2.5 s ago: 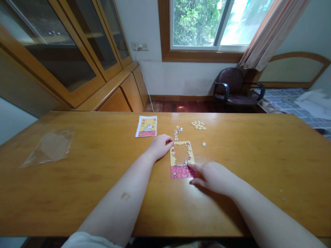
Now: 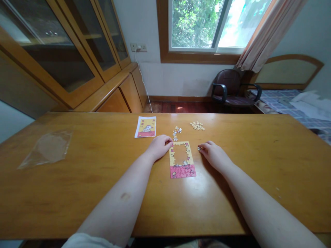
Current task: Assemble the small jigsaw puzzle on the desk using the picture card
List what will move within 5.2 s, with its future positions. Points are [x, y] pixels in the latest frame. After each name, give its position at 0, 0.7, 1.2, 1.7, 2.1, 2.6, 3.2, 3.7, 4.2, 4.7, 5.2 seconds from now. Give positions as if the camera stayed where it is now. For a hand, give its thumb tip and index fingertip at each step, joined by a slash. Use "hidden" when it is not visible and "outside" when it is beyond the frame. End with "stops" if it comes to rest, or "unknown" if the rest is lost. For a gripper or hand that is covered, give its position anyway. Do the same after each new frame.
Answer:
white puzzle piece: [199, 148] [196, 157] [189, 161] [188, 161] [187, 160] stops
left hand: [172, 143]/[172, 146] [172, 143]/[172, 146] [172, 143]/[172, 145] [172, 143]/[172, 146] [172, 145]/[172, 145] [169, 152]/[178, 140] [171, 152]/[179, 150] [175, 158]/[182, 160] [175, 157]/[183, 159] [174, 159]/[183, 159] [172, 150]/[178, 149]
right hand: [201, 150]/[199, 148] [200, 158]/[199, 158] [193, 162]/[194, 165] [193, 169]/[189, 169] [190, 169]/[188, 167] [190, 166]/[190, 163] [189, 166]/[189, 160] [188, 166]/[188, 159] [188, 167]/[187, 159] [188, 168]/[186, 160] [188, 165]/[186, 158]

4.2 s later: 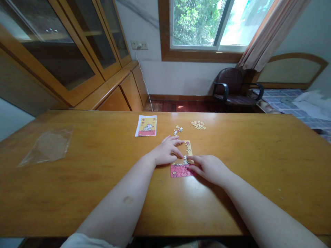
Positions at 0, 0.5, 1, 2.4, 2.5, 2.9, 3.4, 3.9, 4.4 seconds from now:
left hand: [175, 157]/[184, 159] [174, 158]/[184, 158] [173, 149]/[179, 148] [172, 142]/[174, 143] [172, 142]/[174, 142] [171, 142]/[174, 143] [172, 143]/[175, 141] [173, 144]/[175, 139] [170, 140]/[172, 137]
right hand: [189, 166]/[188, 159] [189, 167]/[187, 159] [189, 165]/[187, 158] [184, 134]/[183, 133] [185, 134]/[184, 133] [186, 134]/[184, 131] [183, 135]/[184, 135] [181, 136]/[179, 130] [182, 135]/[181, 132]

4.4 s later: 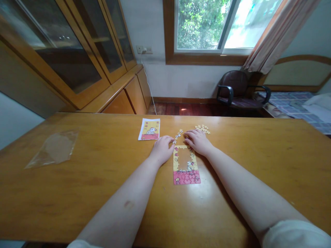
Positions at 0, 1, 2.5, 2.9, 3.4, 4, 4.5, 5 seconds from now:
white and yellow puzzle piece: [175, 142] [171, 142] [177, 145] [179, 148] [186, 153] [186, 168] stops
right hand: [186, 139]/[184, 136] [191, 137]/[188, 138] [181, 148]/[179, 145] [182, 149]/[179, 148] [190, 154]/[189, 153] [190, 170]/[188, 168] [194, 170]/[191, 172] [193, 170]/[190, 172]

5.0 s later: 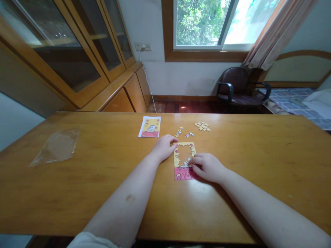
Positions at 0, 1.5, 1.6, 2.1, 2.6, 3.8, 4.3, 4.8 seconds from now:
white patterned puzzle piece: [177, 134] [177, 134] [177, 134] [177, 134] [174, 135] [171, 140] [172, 141] [174, 143]
left hand: [176, 144]/[177, 143] [176, 144]/[178, 143] [176, 144]/[178, 143] [174, 142]/[176, 142] [174, 141]/[174, 137] [168, 142]/[168, 142] [168, 142]/[168, 142] [171, 145]/[171, 146]
right hand: [193, 166]/[190, 168] [188, 162]/[186, 148] [189, 160]/[187, 147] [191, 157]/[188, 147] stops

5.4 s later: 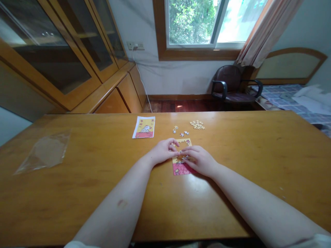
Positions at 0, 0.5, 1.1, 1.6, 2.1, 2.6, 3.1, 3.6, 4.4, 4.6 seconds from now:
white patterned puzzle piece: [181, 153] [182, 157] [181, 160] [181, 161] [180, 161] [179, 160] [179, 161] [179, 161] [179, 157] [179, 157]
left hand: [179, 155]/[178, 148] [181, 158]/[183, 146] [176, 149]/[178, 143] [173, 146]/[174, 146] [173, 146]/[174, 147] [176, 153]/[177, 152] [176, 158]/[178, 154] [176, 158]/[178, 155] [173, 147]/[173, 144] [173, 146]/[173, 144]
right hand: [185, 160]/[181, 156] [185, 158]/[182, 160] [186, 162]/[183, 164] [184, 163]/[182, 165] [183, 167]/[183, 168] [183, 166]/[181, 166] [183, 164]/[182, 164] [183, 164]/[182, 164] [194, 141]/[192, 144] [195, 139]/[192, 140]

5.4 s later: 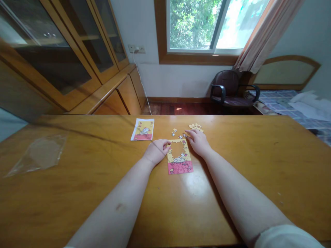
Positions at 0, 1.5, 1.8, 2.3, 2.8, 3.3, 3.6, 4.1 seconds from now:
black-marked white puzzle piece: [185, 135] [191, 140] [189, 143] [182, 146] [179, 150] [179, 157] stops
left hand: [169, 148]/[170, 145] [169, 148]/[171, 145] [169, 148]/[170, 145] [169, 148]/[171, 145] [170, 148]/[171, 145] [178, 160]/[178, 157] stops
right hand: [189, 137]/[185, 132] [193, 142]/[192, 141] [193, 144]/[192, 144] [184, 148]/[182, 146] [180, 149]/[181, 149] [184, 138]/[185, 141] stops

